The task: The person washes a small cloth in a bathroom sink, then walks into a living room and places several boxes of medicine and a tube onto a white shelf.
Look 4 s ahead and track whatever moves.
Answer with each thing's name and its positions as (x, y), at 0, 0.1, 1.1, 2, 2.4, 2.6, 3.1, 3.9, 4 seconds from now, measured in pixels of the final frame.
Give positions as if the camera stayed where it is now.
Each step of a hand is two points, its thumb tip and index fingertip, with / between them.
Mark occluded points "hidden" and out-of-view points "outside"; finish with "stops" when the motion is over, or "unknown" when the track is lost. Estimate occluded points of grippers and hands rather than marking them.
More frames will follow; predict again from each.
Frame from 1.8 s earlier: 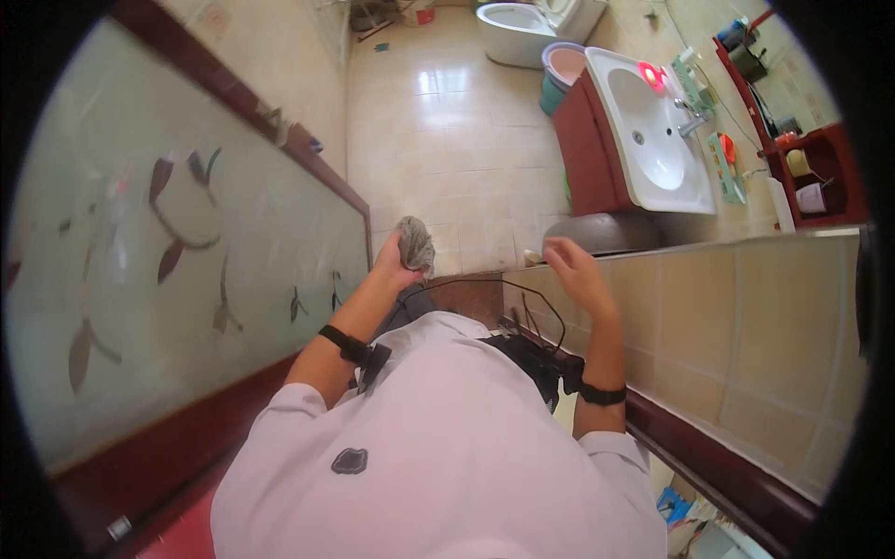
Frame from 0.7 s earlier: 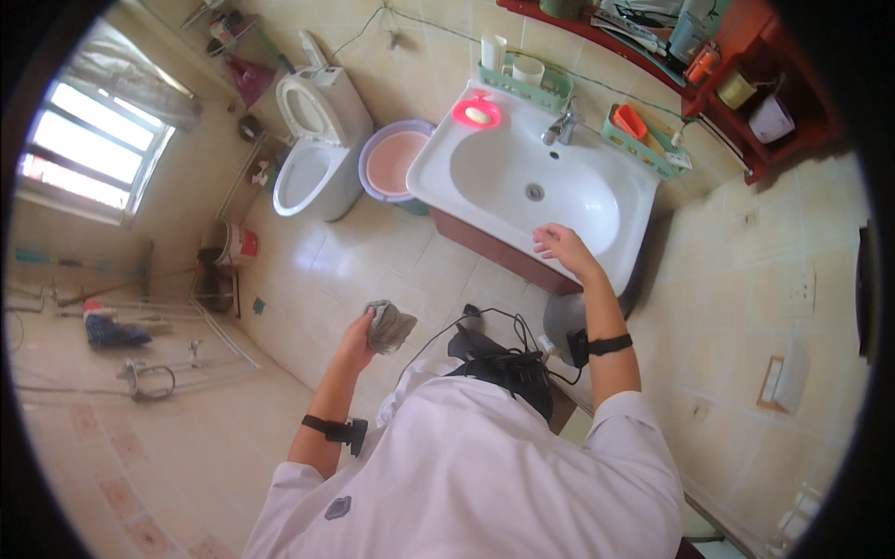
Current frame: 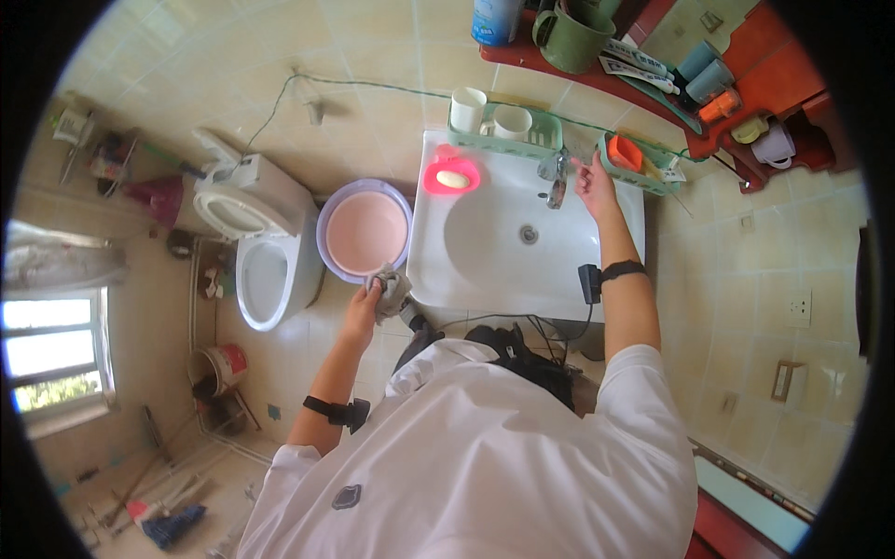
small gray cloth: (390, 291) (397, 281) (530, 222) (516, 222) (517, 215) (523, 220) (505, 230) (489, 234) (487, 233)
chrome faucet handle: (562, 165) (564, 161) (565, 147) stops
left hand: (377, 281)/(387, 280) (385, 270)/(394, 269) (508, 199)/(523, 213) (509, 217)/(520, 215) (514, 204)/(530, 208) (510, 207)/(519, 210) (488, 200)/(506, 211) (484, 221)/(495, 221) (482, 221)/(493, 220)
right hand: (598, 149)/(572, 161) (607, 155)/(576, 159) (546, 206)/(530, 211) (520, 209)/(524, 217) (496, 213)/(503, 221) (532, 211)/(529, 219) (522, 220)/(513, 220) (603, 263)/(597, 260) (610, 269)/(606, 264)

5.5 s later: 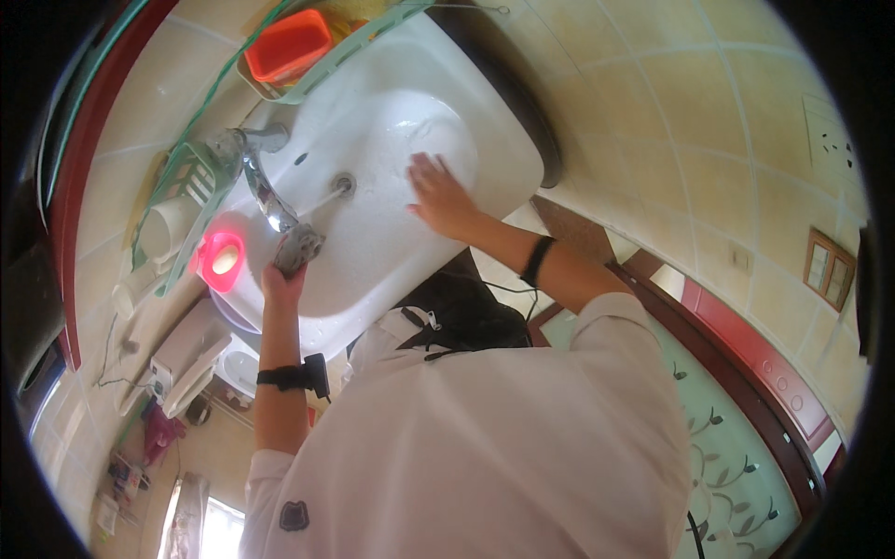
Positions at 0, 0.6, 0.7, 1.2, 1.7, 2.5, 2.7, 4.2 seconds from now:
small gray cloth: (296, 249) (305, 236) (307, 234) (298, 241) (289, 286) (282, 333) (291, 323) (310, 227)
right hand: (393, 210)/(395, 180) (485, 227)/(493, 196) (482, 240)/(486, 207) (436, 250)/(431, 214) (369, 304)/(352, 271) (310, 132)/(307, 144) (330, 155)/(336, 167) (331, 209)/(335, 203)

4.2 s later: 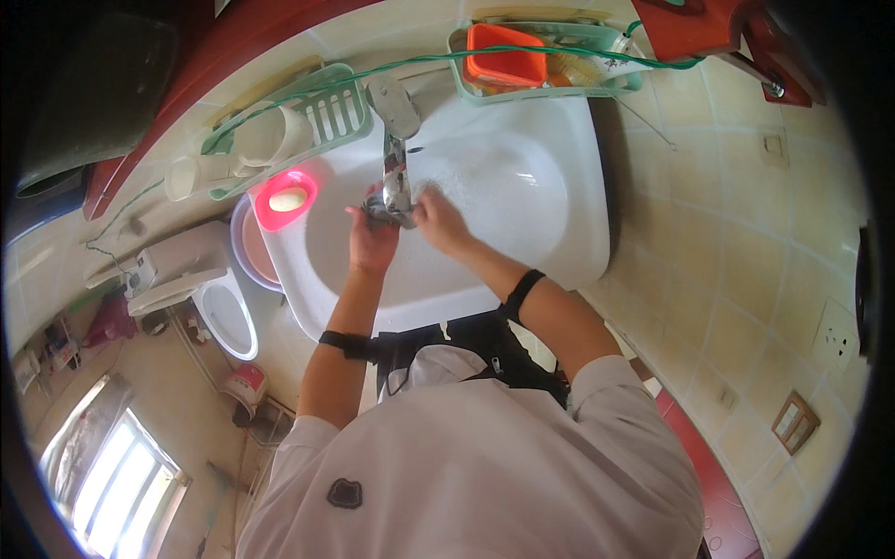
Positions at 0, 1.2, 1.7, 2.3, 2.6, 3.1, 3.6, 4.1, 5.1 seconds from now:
small gray cloth: (387, 214) (395, 214) (401, 209) (412, 207) (386, 234) (411, 218) (418, 201) (421, 210) (422, 246)
left hand: (363, 201)/(392, 185) (363, 201)/(391, 204) (388, 200)/(416, 186) (385, 194)/(409, 187) (370, 210)/(401, 197) (389, 205)/(419, 194) (396, 191)/(413, 179) (396, 193)/(423, 187) (402, 220)/(425, 211)
right hand: (417, 208)/(423, 205) (416, 207)/(410, 196) (415, 197)/(416, 168) (430, 205)/(430, 192) (387, 238)/(386, 230) (423, 189)/(433, 187) (450, 124)/(428, 151) (442, 112)/(437, 134) (391, 251)/(406, 242)

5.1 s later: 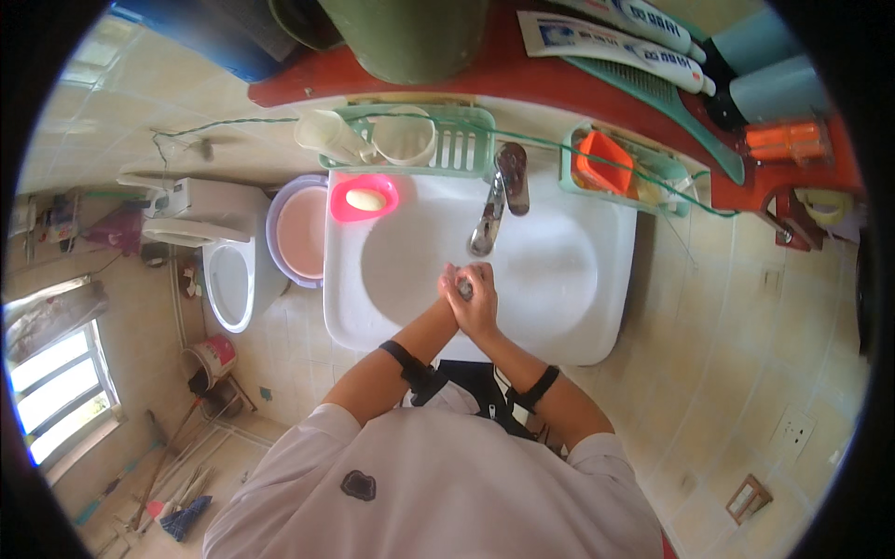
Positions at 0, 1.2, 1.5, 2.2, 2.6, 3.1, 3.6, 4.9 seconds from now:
small gray cloth: (464, 288) (433, 277) (429, 280) (420, 287) (416, 291) (585, 456) (636, 452) (722, 350)
left hand: (449, 260)/(470, 259) (428, 248)/(459, 258) (405, 270)/(410, 260) (401, 224)/(403, 221) (444, 289)/(441, 285) (568, 460)/(569, 455) (634, 462)/(631, 459) (726, 352)/(722, 347)
right hand: (445, 282)/(459, 279) (471, 318)/(482, 277) (516, 289)/(501, 275) (572, 473)/(592, 467) outside outside outside (783, 484)/(789, 472)

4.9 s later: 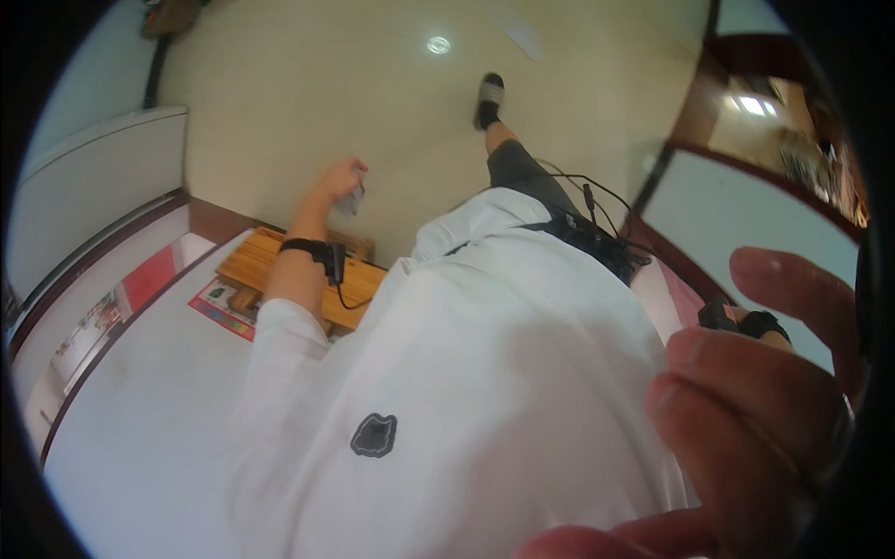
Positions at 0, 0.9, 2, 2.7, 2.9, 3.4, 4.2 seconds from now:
small gray cloth: (350, 197) (236, 34) hidden hidden hidden hidden hidden
left hand: (364, 174)/(365, 171) (217, 34)/(223, 34) unknown
right hand: (636, 511)/(607, 456) outside unknown

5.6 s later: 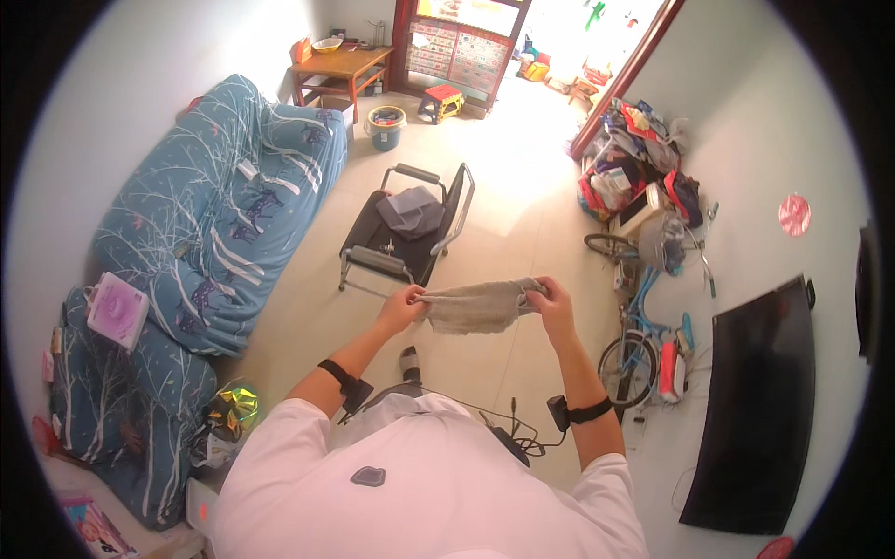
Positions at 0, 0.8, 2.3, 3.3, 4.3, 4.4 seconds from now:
small gray cloth: (475, 306) (464, 226) hidden hidden hidden hidden
left hand: (425, 302)/(426, 297) (431, 228)/(430, 227) (445, 538)/(427, 513) outside (216, 556)/(211, 555) (204, 544)/(198, 541)
right hand: (528, 295)/(526, 284) (495, 226)/(495, 225) (407, 321)/(396, 340) (284, 462)/(269, 451) (227, 430)/(232, 429) (208, 427)/(213, 428)

